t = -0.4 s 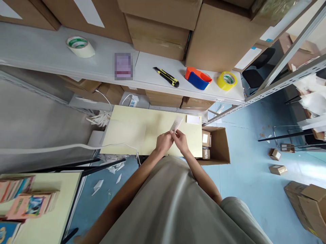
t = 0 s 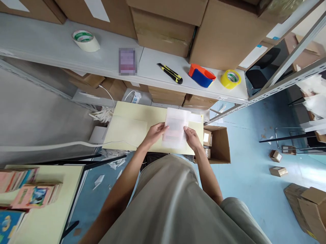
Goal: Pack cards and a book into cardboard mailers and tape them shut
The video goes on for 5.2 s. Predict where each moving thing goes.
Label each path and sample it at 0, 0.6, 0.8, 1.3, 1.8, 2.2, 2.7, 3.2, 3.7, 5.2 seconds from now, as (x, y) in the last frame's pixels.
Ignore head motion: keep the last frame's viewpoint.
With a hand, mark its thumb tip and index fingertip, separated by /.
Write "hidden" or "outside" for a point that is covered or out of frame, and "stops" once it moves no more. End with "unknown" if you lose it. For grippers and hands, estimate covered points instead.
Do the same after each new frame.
pink booklet in translucent sleeve: (175, 128) (172, 129) (170, 132) (154, 128) (131, 126) (127, 117) stops
left hand: (170, 127)/(169, 125) (169, 130)/(165, 126) (174, 139)/(171, 134) (145, 135)/(149, 132) (121, 129)/(124, 124) (118, 123)/(120, 117) (110, 128)/(112, 123) (74, 165)/(80, 159) outside outside

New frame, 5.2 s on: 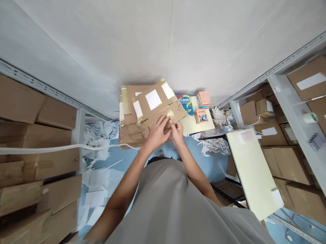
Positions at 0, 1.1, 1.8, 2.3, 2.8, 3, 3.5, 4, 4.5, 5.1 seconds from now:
small cardboard mailer box with white labels: (155, 107) (257, 159) (274, 167) (268, 170) (271, 172) (273, 173) (280, 175) (275, 175) (275, 175) (271, 175)
left hand: (170, 128)/(170, 115) (246, 145)/(243, 141) (262, 152)/(261, 150) (261, 159)/(263, 159) (272, 161)/(261, 157) (271, 163)/(263, 159) (266, 164)/(268, 162) (264, 166)/(272, 160) (265, 165)/(268, 163) (270, 165)/(264, 161)
right hand: (170, 120)/(170, 122) (271, 179)/(266, 176) (284, 186)/(281, 185) unknown

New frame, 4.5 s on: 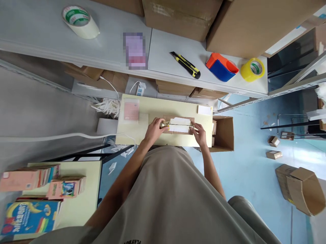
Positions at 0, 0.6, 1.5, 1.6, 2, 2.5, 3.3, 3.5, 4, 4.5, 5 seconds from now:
orange and blue tape dispenser: (222, 67) (222, 67) (222, 67) (222, 67) (222, 67) (219, 66) (189, 111) (183, 115) (169, 131) (174, 133) (176, 128)
left hand: (167, 128)/(165, 122) (167, 124)/(163, 123) (163, 121)/(161, 122) (164, 122)/(161, 122) (164, 121)/(164, 121) (213, 85)/(218, 84) (182, 122)/(181, 121) (177, 126)/(175, 123) (157, 121)/(160, 122) (160, 126)/(163, 128) (149, 119)/(152, 124)
right hand: (191, 127)/(191, 122) (192, 128)/(189, 124) (192, 127)/(190, 125) (191, 127)/(189, 126) (191, 129)/(189, 126) (220, 76)/(227, 65) (184, 121)/(185, 116) (178, 125)/(181, 120) (168, 139)/(175, 134) (166, 135)/(179, 137) (165, 131)/(185, 133)

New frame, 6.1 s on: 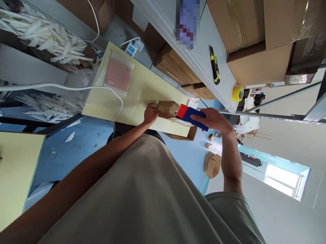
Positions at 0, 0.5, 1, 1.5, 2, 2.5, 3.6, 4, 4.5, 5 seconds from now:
small cardboard mailer box with white labels: (171, 110) (172, 113) (177, 115) (178, 116) (177, 117) (175, 119) (172, 119) (174, 118) (176, 114) (193, 118)
orange and blue tape dispenser: (192, 117) (188, 119) (194, 121) (186, 119) (177, 121) (194, 132) (181, 126) (180, 128) (180, 127) (220, 89)
left hand: (159, 111)/(156, 103) (172, 119)/(176, 111) (167, 116)/(171, 109) (167, 117)/(168, 106) (169, 108)/(167, 109) (165, 109)/(162, 108) (162, 111)/(161, 110) (163, 108)/(161, 107) (163, 106)/(160, 104) (225, 106)/(233, 99)
right hand: (188, 115)/(198, 123) (186, 119)/(197, 126) (193, 121)/(202, 129) (187, 121)/(195, 125) (187, 122)/(187, 121) (203, 131)/(204, 136) (190, 129)/(191, 130) (190, 130)/(191, 130) (187, 130)/(188, 132) (227, 104)/(228, 99)

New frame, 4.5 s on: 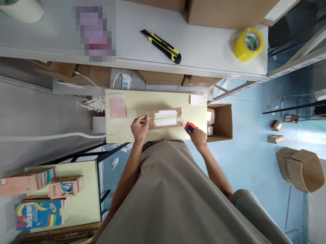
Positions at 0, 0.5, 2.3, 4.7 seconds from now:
pink booklet in translucent sleeve: (118, 107) (118, 107) (118, 107) (106, 103)
small cardboard mailer box with white labels: (165, 119) (159, 121) (164, 115) (176, 113)
orange and blue tape dispenser: (191, 129) (213, 57) (211, 43) (211, 43)
left hand: (147, 116)/(146, 116) (203, 82)/(211, 62) (148, 128)/(150, 121) (105, 110)/(108, 109)
right hand: (191, 131)/(196, 132) (214, 75)/(216, 66) (181, 125)/(180, 121) (112, 110)/(112, 107)

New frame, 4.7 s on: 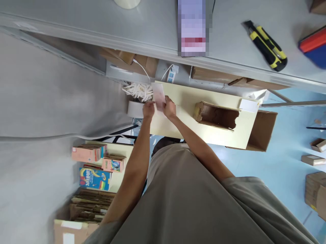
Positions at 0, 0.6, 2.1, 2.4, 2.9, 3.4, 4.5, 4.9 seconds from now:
pink booklet in translucent sleeve: (159, 96) (229, 116) (240, 129) (240, 129) (240, 129) hidden hidden hidden
small cardboard mailer box with white labels: (217, 116) (217, 116) (210, 112) (209, 108) (208, 108) (208, 109) (205, 122) (205, 121)
left hand: (153, 101)/(155, 100) (212, 116)/(206, 113) (205, 112)/(209, 107) (195, 113)/(199, 106) (208, 118)/(203, 107) (198, 112)/(200, 102) (196, 123)/(198, 119) (196, 120)/(197, 118)
right hand: (162, 103)/(161, 99) (228, 121)/(224, 110) (236, 119)/(229, 115) (235, 121)/(232, 113) (223, 122)/(224, 116) (230, 118)/(231, 108) (227, 127)/(222, 124) (225, 126)/(222, 123)

